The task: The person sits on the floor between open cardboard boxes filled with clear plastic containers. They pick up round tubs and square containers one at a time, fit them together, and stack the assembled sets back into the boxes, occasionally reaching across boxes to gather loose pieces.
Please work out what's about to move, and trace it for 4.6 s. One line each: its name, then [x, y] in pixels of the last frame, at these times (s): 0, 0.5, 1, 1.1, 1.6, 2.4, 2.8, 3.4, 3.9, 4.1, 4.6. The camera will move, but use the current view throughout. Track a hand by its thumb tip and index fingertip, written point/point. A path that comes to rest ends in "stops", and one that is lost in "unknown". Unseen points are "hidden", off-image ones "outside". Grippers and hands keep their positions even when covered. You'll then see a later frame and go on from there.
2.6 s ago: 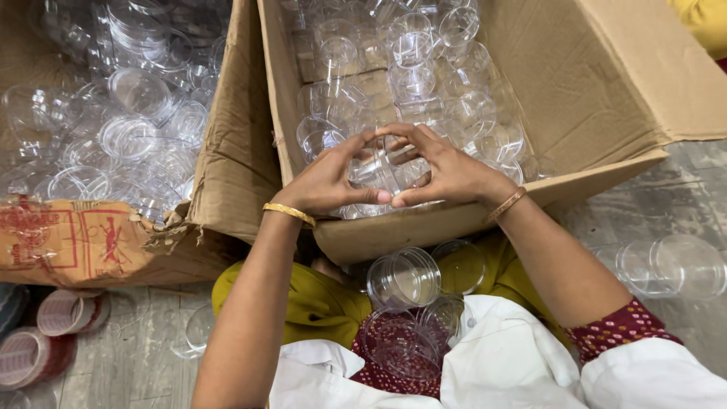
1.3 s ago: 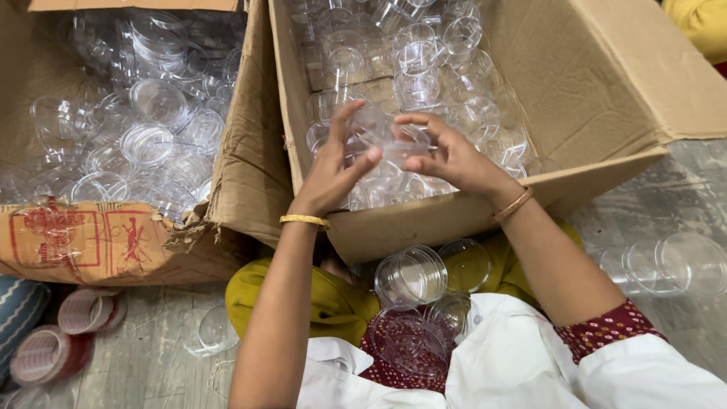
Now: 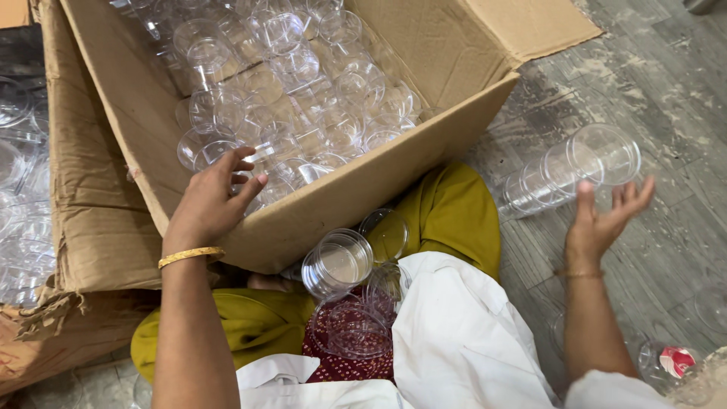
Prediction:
clear round tub with lid: [601, 158] [617, 139] hidden hidden hidden [547, 68] stops
stack of clear lidded tubs: [541, 185] [555, 163] [574, 78] [572, 78] [561, 79] [536, 81] stops
clear round plastic tub: hidden hidden [280, 155] [280, 155] [279, 158] [256, 136] [273, 139] [259, 146] [192, 130] [205, 160] [207, 153]
clear round plastic lid: hidden hidden hidden hidden hidden hidden hidden [336, 265] [328, 267] [345, 265] [253, 139]
left hand: [264, 177]/[250, 150] [266, 178]/[252, 155] [269, 191]/[254, 172] [271, 192]/[256, 170] [287, 162]/[279, 141] [285, 152]/[199, 74] [313, 170]/[229, 111] [297, 148]/[222, 114] [193, 134]/[181, 102] [180, 156]/[176, 105] [161, 129]/[194, 100]
right hand: [576, 188]/[646, 182] [521, 182]/[530, 187] [558, 92]/[556, 94] [554, 74]/[550, 79] [494, 158]/[498, 157] [308, 156]/[308, 124] [290, 114]/[299, 130] [343, 55]/[339, 74] [338, 277]/[333, 246] [355, 253]/[350, 233] [270, 167]/[269, 122]

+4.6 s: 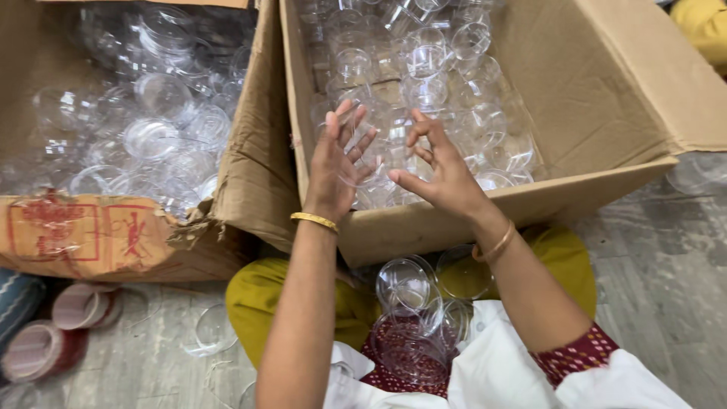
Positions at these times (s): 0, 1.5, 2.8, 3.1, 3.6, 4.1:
clear round plastic tub: [358, 148] [378, 144] [621, 292] stops
clear round plastic lid: [398, 148] [398, 146] [626, 289] stops
clear round plastic tub: hidden hidden [393, 139] [407, 165] [387, 144] [393, 133]
clear round plastic lid: hidden [405, 284] [405, 284] [402, 284] [423, 129] [411, 132]
left hand: [328, 117]/[349, 100] [366, 127]/[369, 119] [378, 121]/[380, 106] [379, 136]/[381, 103] [409, 181]/[378, 102] [410, 179]/[379, 101]
right hand: [395, 175]/[409, 137] [390, 186]/[404, 111] [447, 290]/[447, 252] [416, 307]/[406, 284] [421, 165]/[434, 128] [410, 173]/[425, 95]

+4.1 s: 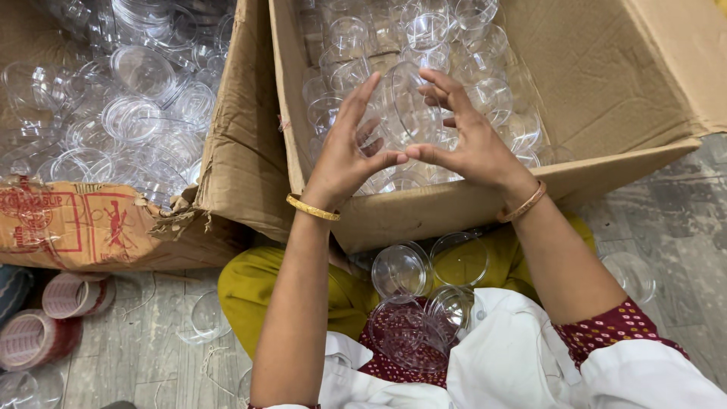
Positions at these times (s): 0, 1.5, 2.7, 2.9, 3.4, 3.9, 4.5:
clear round plastic tub: [392, 116] [402, 131] [650, 279] [660, 278] stops
clear round plastic lid: [411, 111] [402, 105] [656, 278] [665, 277] [672, 279] stops
clear round plastic tub: hidden hidden [376, 147] [390, 130] [359, 120] [366, 140] [375, 135]
clear round plastic lid: [459, 258] [459, 258] [459, 258] [459, 258] [472, 248] [390, 131] [393, 131]
left hand: [409, 163]/[376, 76] [374, 110]/[370, 92] [378, 135]/[360, 145] [370, 120]/[359, 103] [320, 106]/[328, 79] [346, 111]/[337, 99] [356, 105]/[359, 96]
right hand: [410, 157]/[427, 69] [406, 165]/[417, 100] [604, 285]/[658, 279] [613, 275]/[678, 268] [488, 234]/[476, 218] [387, 156]/[403, 125] [386, 180]/[396, 94]

